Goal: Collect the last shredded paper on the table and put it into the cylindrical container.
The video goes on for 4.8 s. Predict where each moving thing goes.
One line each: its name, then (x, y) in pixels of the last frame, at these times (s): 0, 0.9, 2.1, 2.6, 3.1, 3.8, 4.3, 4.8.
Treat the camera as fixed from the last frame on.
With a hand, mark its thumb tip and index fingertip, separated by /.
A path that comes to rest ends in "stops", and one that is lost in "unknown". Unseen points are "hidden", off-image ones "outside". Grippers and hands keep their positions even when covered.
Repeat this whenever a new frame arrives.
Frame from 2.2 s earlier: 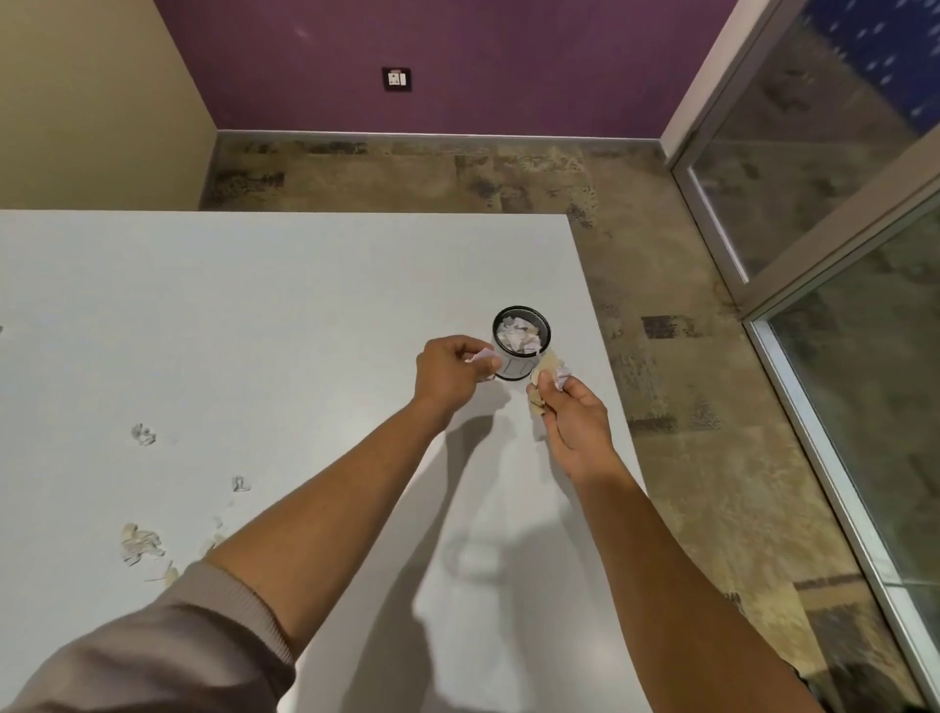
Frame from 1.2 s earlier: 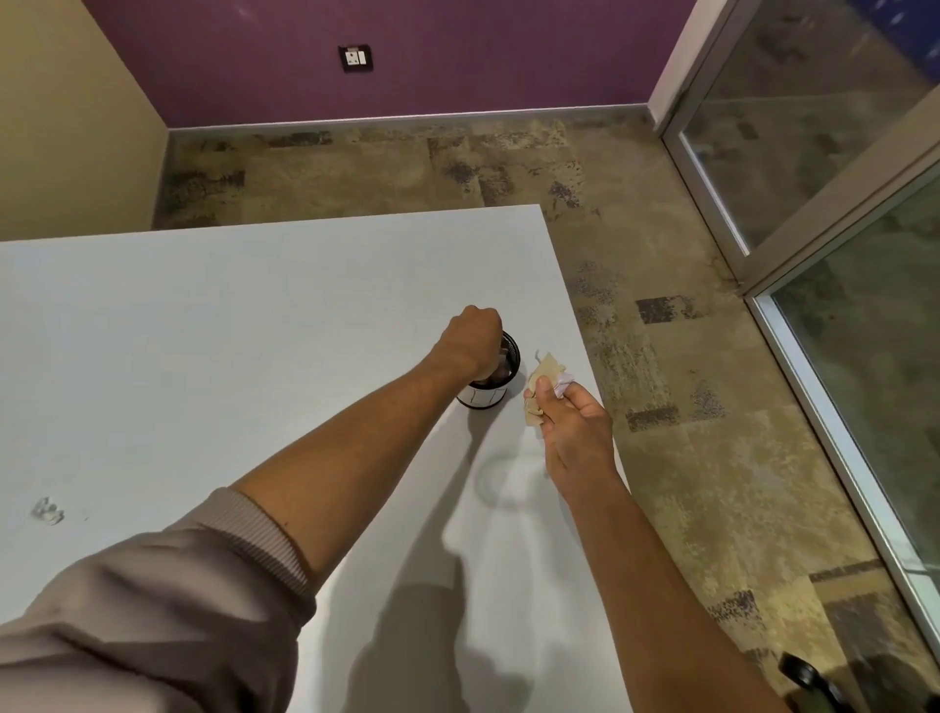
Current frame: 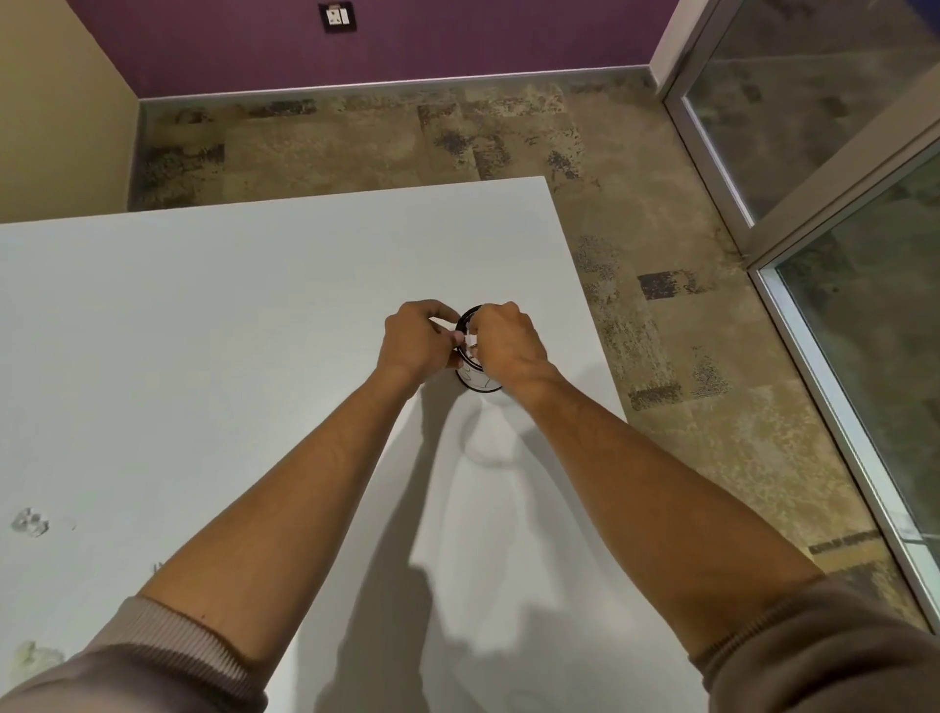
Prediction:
bunch of beige and white paper scraps: (473, 343) (488, 347) (476, 358) (497, 344) stops
bunch of finely shredded paper: (35, 662) (35, 662) (35, 662) (35, 662) (35, 662) (35, 662) (61, 696) (61, 692)
left hand: (454, 340)/(455, 327) (458, 340)/(455, 327) (443, 331)/(444, 321) (324, 456)/(337, 456) (136, 703)/(126, 660) outside outside/(48, 638) (47, 545)/(32, 491)
right hand: (479, 341)/(474, 338) (501, 324)/(481, 333) (485, 339)/(473, 348) (437, 414)/(415, 400) (257, 627)/(273, 566) outside/(195, 636) (111, 668)/(152, 582) (95, 645)/(148, 550)

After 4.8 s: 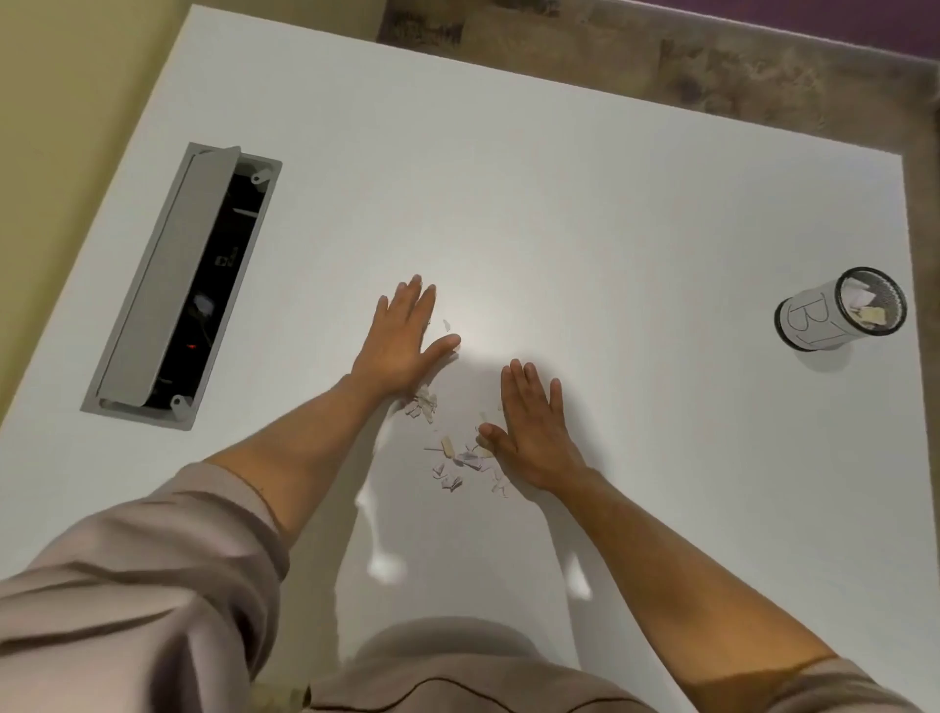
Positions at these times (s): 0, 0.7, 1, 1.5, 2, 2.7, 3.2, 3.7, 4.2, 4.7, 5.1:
bunch of finely shredded paper: (455, 445) (481, 463) (473, 470) (467, 468) (469, 465) (490, 480) (518, 483) (556, 505) (572, 514) (571, 527) (589, 539)
left hand: (453, 335)/(429, 289) (478, 461)/(488, 421) (458, 522)/(435, 440) (451, 521)/(432, 447) (463, 479)/(468, 463) (464, 478)/(483, 476) (477, 460)/(478, 447) (500, 522)/(465, 461) (459, 493)/(484, 464) (433, 527)/(444, 522) (446, 524)/(468, 529)
right hand: (483, 422)/(508, 368) (487, 476)/(495, 419) (506, 493)/(523, 438) (495, 499)/(501, 450) (477, 488)/(474, 441) (474, 485)/(478, 474) (509, 486)/(508, 470) (547, 504)/(546, 482) (563, 512)/(560, 488) (562, 523)/(557, 502) (576, 532)/(573, 509)

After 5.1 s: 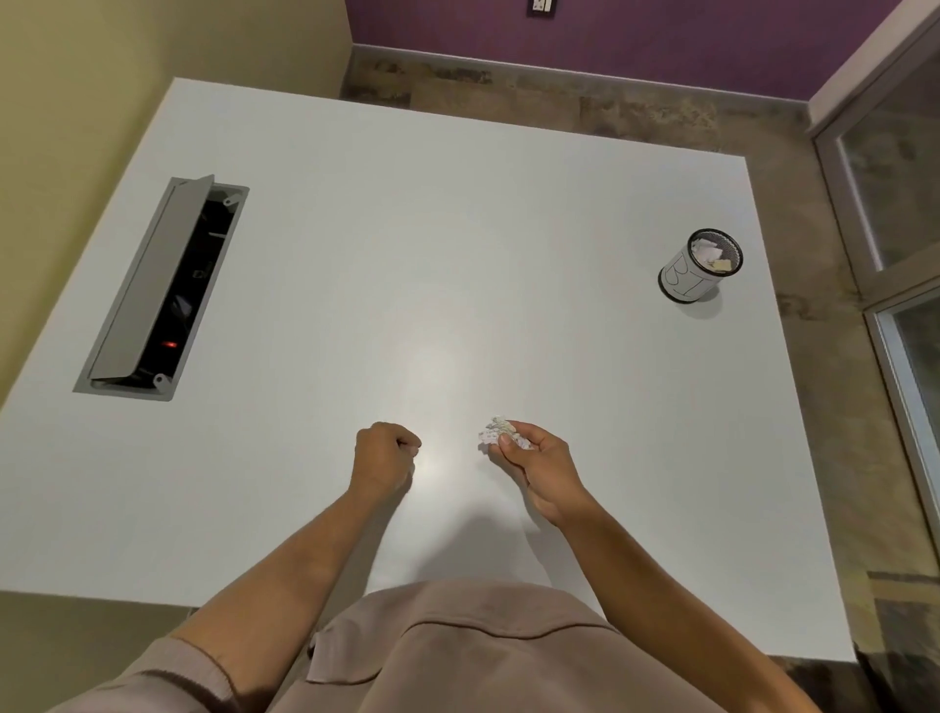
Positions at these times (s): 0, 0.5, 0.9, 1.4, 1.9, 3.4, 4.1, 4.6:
bunch of finely shredded paper: (504, 435) (575, 416) (688, 366) (758, 307) (768, 281) (702, 253) (717, 247) hidden
pinch of small white paper shreds: hidden (508, 413) (626, 339) (734, 250) (735, 233) hidden hidden hidden
left hand: (394, 454)/(413, 456) (507, 406)/(508, 395) (618, 335)/(617, 322) (726, 247)/(723, 243) (710, 229)/(727, 225) (684, 248)/(691, 242) stops
right hand: (497, 439)/(495, 422) (572, 419)/(566, 406) (689, 371)/(685, 356) (758, 314)/(758, 300) (761, 286)/(772, 271) (722, 259)/(703, 257) (740, 239)/(723, 245) (693, 261)/(698, 266)

